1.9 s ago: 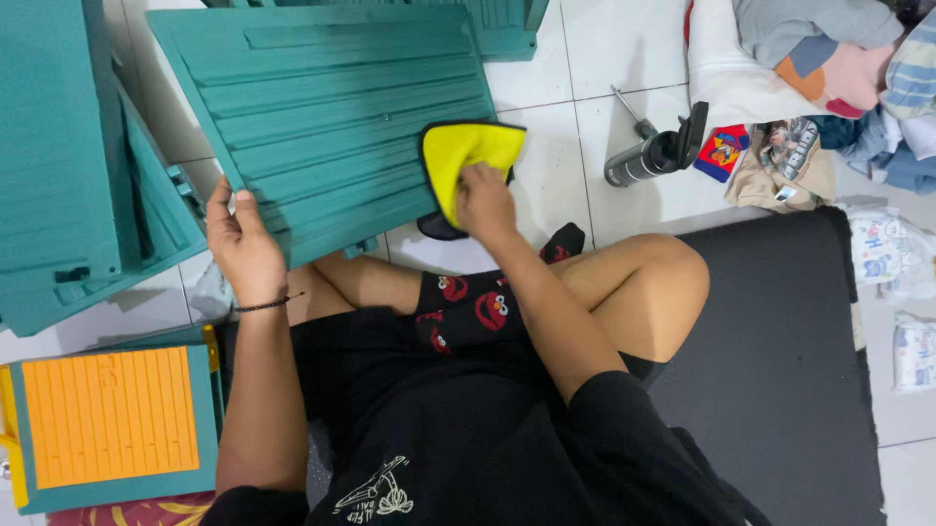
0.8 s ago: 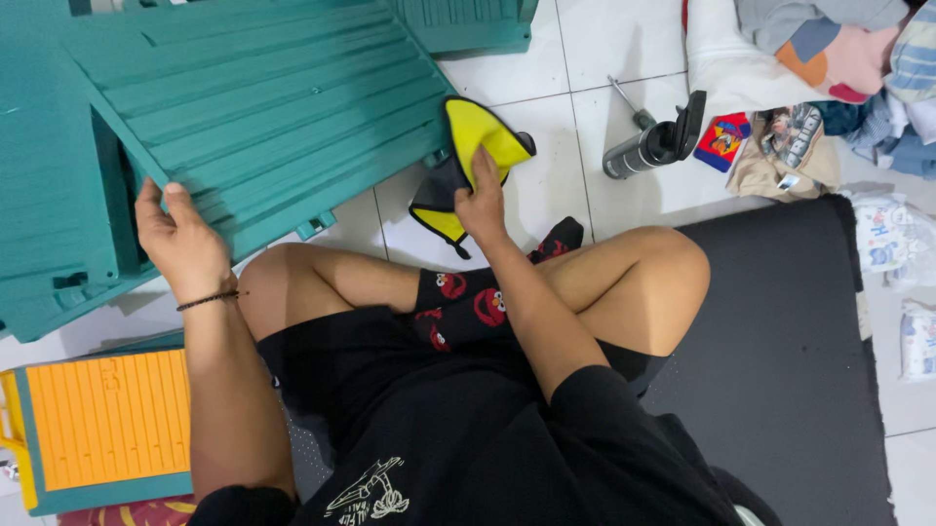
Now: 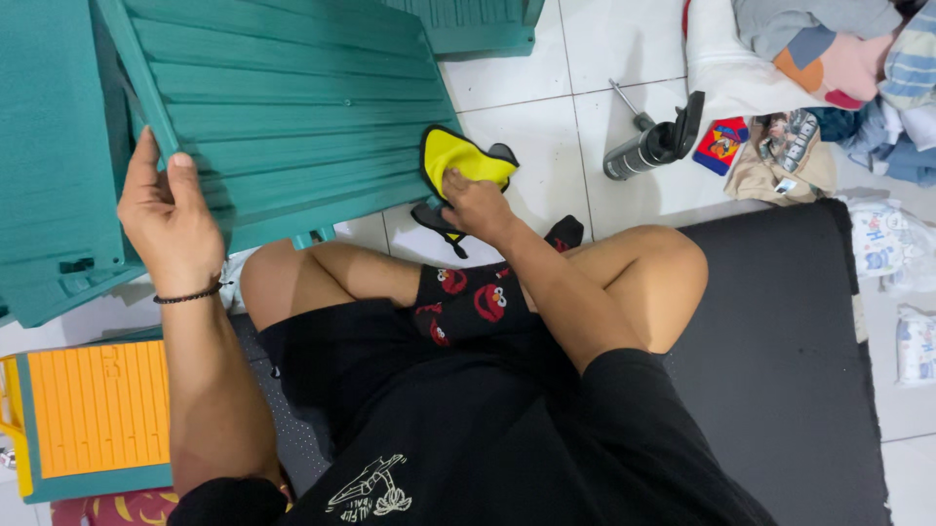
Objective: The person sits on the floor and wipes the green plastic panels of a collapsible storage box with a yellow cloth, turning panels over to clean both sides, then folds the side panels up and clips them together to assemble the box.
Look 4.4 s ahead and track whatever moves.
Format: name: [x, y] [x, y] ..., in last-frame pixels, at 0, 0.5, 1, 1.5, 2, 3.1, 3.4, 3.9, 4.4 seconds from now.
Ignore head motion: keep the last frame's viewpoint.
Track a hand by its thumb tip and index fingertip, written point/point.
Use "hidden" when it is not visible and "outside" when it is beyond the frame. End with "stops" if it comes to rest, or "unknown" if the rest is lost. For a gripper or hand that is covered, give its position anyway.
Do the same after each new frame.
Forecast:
green ribbed plastic panel: [292, 110] [292, 107] [339, 109] [354, 127] [342, 98] [339, 130] [332, 126] [337, 135] [345, 143]
yellow cloth with dark trim: [464, 175] [461, 175] [376, 181] [476, 179] [362, 188] [498, 163] [416, 168] [490, 174] [460, 179]
left hand: [182, 157]/[156, 129] [185, 160]/[168, 136] [231, 182]/[212, 158] [235, 199]/[231, 172] [240, 197]/[234, 172] [252, 202]/[233, 183] [244, 198]/[222, 178] [240, 200]/[223, 175] [253, 213]/[231, 184]
right hand: [444, 213]/[442, 178] [452, 192]/[453, 169] [364, 213]/[347, 201] [450, 203]/[448, 195] [365, 247]/[339, 229] [477, 141]/[486, 112] [392, 210]/[384, 174] [481, 175]/[475, 155] [445, 199]/[438, 177]

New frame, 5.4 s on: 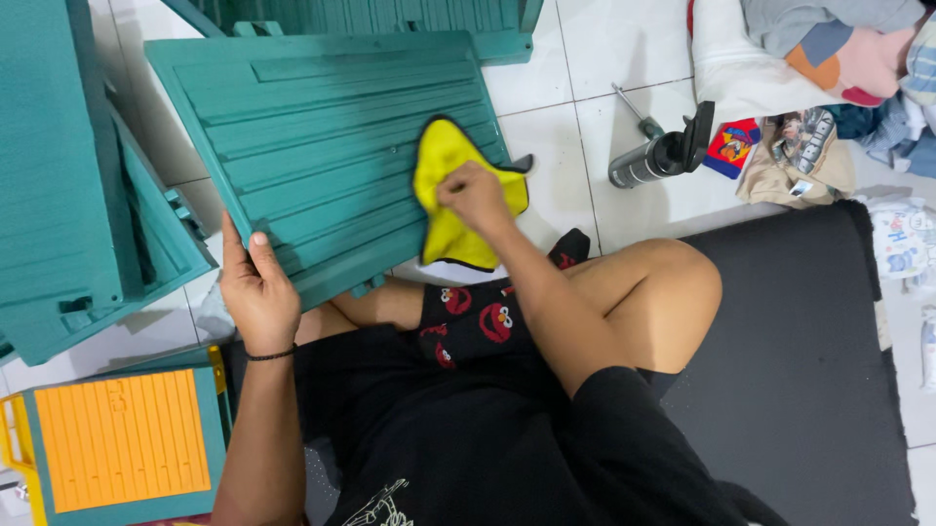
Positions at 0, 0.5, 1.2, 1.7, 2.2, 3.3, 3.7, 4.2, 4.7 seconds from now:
green ribbed plastic panel: [348, 158] [343, 156] [337, 155] [329, 155] [329, 140] [322, 156] [324, 153] [335, 158] [336, 154]
yellow cloth with dark trim: [464, 197] [488, 191] [443, 190] [505, 181] [332, 213] [435, 176] [424, 171] [498, 159] [380, 190]
left hand: [258, 233]/[227, 205] [255, 230]/[223, 202] [249, 228]/[220, 199] [241, 227]/[213, 200] [243, 228]/[213, 202] [238, 232]/[205, 205] [245, 228]/[210, 201] [255, 236]/[218, 211] [262, 239]/[221, 215]
right hand: [440, 191]/[446, 187] [462, 180]/[467, 179] [418, 203]/[425, 200] [469, 185]/[469, 182] [293, 270]/[275, 247] [409, 209]/[403, 174] [383, 214]/[382, 186] [460, 169]/[460, 145] [371, 228]/[340, 200]

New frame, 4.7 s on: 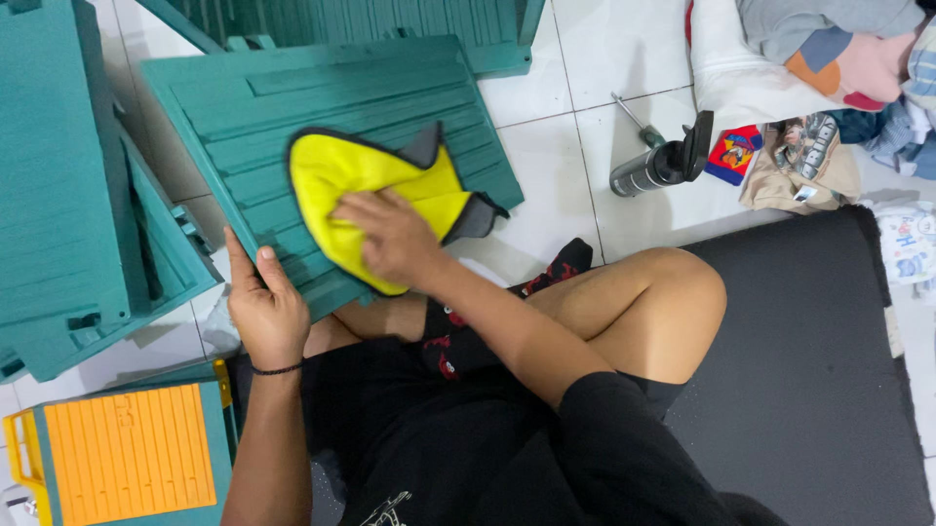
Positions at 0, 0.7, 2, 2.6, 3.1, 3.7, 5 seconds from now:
green ribbed plastic panel: [339, 168] [326, 171] [339, 183] [350, 180] [344, 180] [337, 177] [405, 213]
yellow cloth with dark trim: [383, 202] [428, 180] [384, 212] [501, 157] [347, 187] [453, 165] [531, 182]
left hand: [267, 252]/[228, 229] [243, 250]/[208, 225] [278, 265]/[223, 244] [293, 266]/[248, 235] [286, 268]/[234, 242] [281, 263]/[232, 232] [315, 223]/[279, 183]
right hand: [374, 240]/[344, 213] [393, 221]/[374, 184] [351, 268]/[338, 242] [454, 151]/[466, 117] [319, 255]/[300, 210] [403, 192]/[409, 154] [494, 186]/[502, 169]

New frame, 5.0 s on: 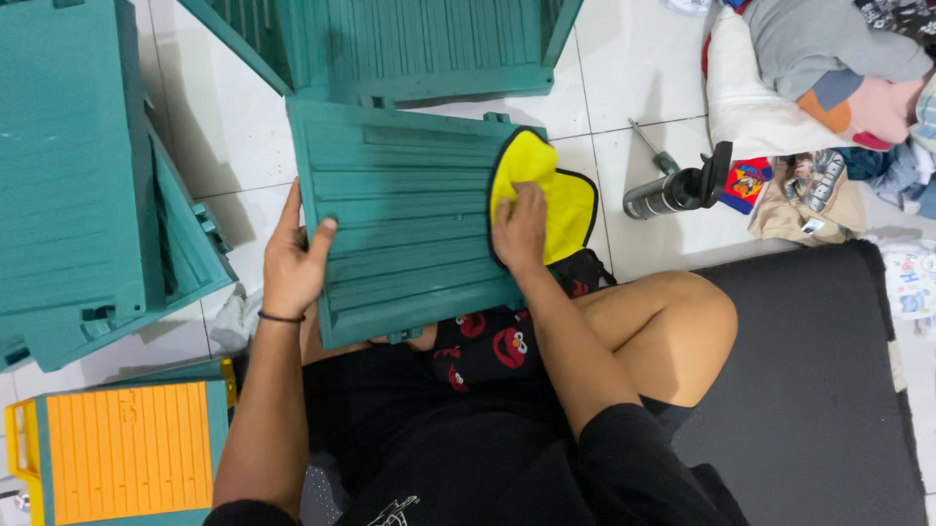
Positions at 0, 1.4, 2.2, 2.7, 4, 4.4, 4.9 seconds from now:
green ribbed plastic panel: [417, 222] [418, 237] [419, 242] [423, 244] [422, 244] [417, 237] [411, 241]
yellow cloth with dark trim: [541, 199] [400, 204] [475, 199] [467, 206] [522, 184] [375, 188] [524, 162]
left hand: [328, 227]/[295, 185] [333, 257]/[286, 203] [334, 266]/[288, 210] [334, 275]/[282, 227] [345, 269]/[291, 217] [343, 258]/[288, 199] [338, 262]/[284, 203]
right hand: [504, 201]/[513, 184] [361, 247]/[342, 223] [435, 235]/[420, 210] [438, 230]/[416, 213] [493, 212]/[486, 187] [347, 255]/[322, 225] [505, 192]/[494, 170]

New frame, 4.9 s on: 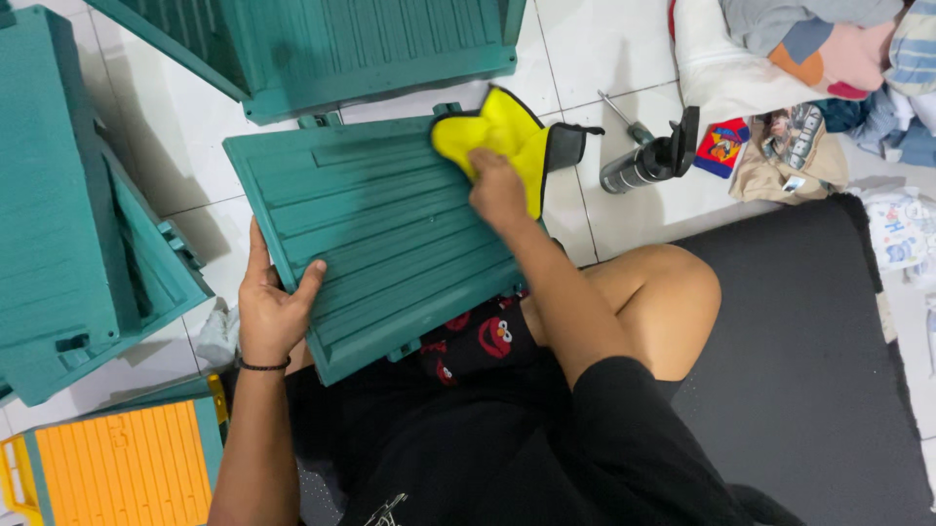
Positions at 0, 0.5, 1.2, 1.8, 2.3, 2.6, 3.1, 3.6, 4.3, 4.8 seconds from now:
yellow cloth with dark trim: [502, 146] [404, 176] [509, 150] [369, 202] [535, 171] [450, 167] [493, 161] [406, 169] [508, 146] [413, 149]
left hand: [319, 267]/[257, 213] [315, 261]/[248, 207] [316, 281]/[261, 234] [318, 274]/[251, 225] [325, 275]/[260, 220] [324, 272]/[259, 217] [324, 289]/[258, 241] [325, 283]/[258, 228] [325, 285]/[259, 231] [323, 285]/[262, 235]
right hand: [485, 178]/[471, 157] [363, 213]/[342, 178] [493, 173]/[478, 162] [328, 225]/[299, 209] [500, 155]/[495, 129] [406, 193]/[400, 154] [475, 183]/[456, 161] [365, 205]/[350, 165] [471, 147]/[475, 105] [388, 175]/[366, 130]

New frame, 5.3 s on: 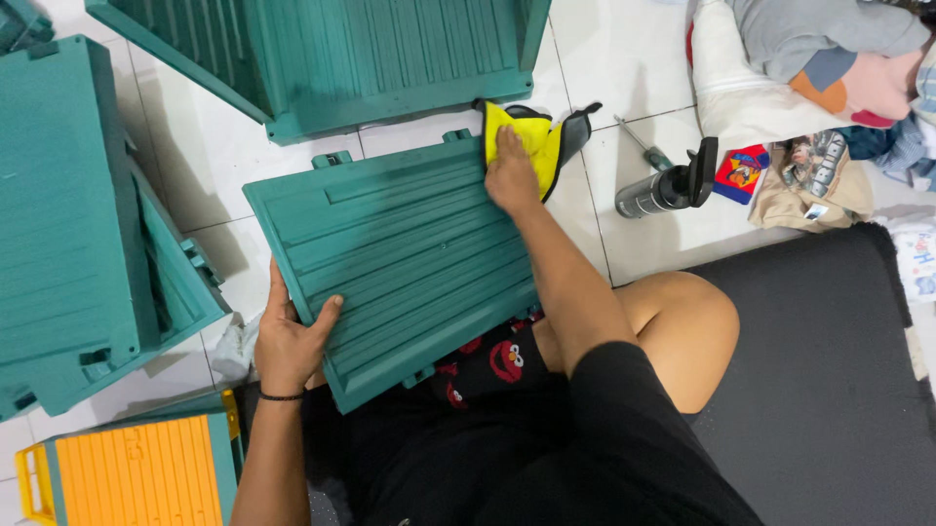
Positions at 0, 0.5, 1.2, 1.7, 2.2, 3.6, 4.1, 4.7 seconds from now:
green ribbed plastic panel: [409, 263] [416, 261] [420, 262] [431, 263] [431, 266] [406, 258] stops
yellow cloth with dark trim: [526, 146] [382, 190] [322, 211] [379, 196] [458, 159] [528, 201] [395, 245] [506, 211]
left hand: [340, 298]/[276, 247] [346, 289]/[281, 234] [350, 302]/[306, 266] [356, 295]/[296, 245] [354, 295]/[305, 249] [337, 289]/[280, 243] [339, 288]/[280, 233] [315, 276]/[272, 235]
right hand: [493, 154]/[499, 114] [363, 234]/[337, 195] [289, 268]/[260, 226] [340, 269]/[329, 209] [428, 178]/[437, 131] [498, 168]/[522, 138] [366, 255]/[366, 198] [473, 182]/[494, 146]

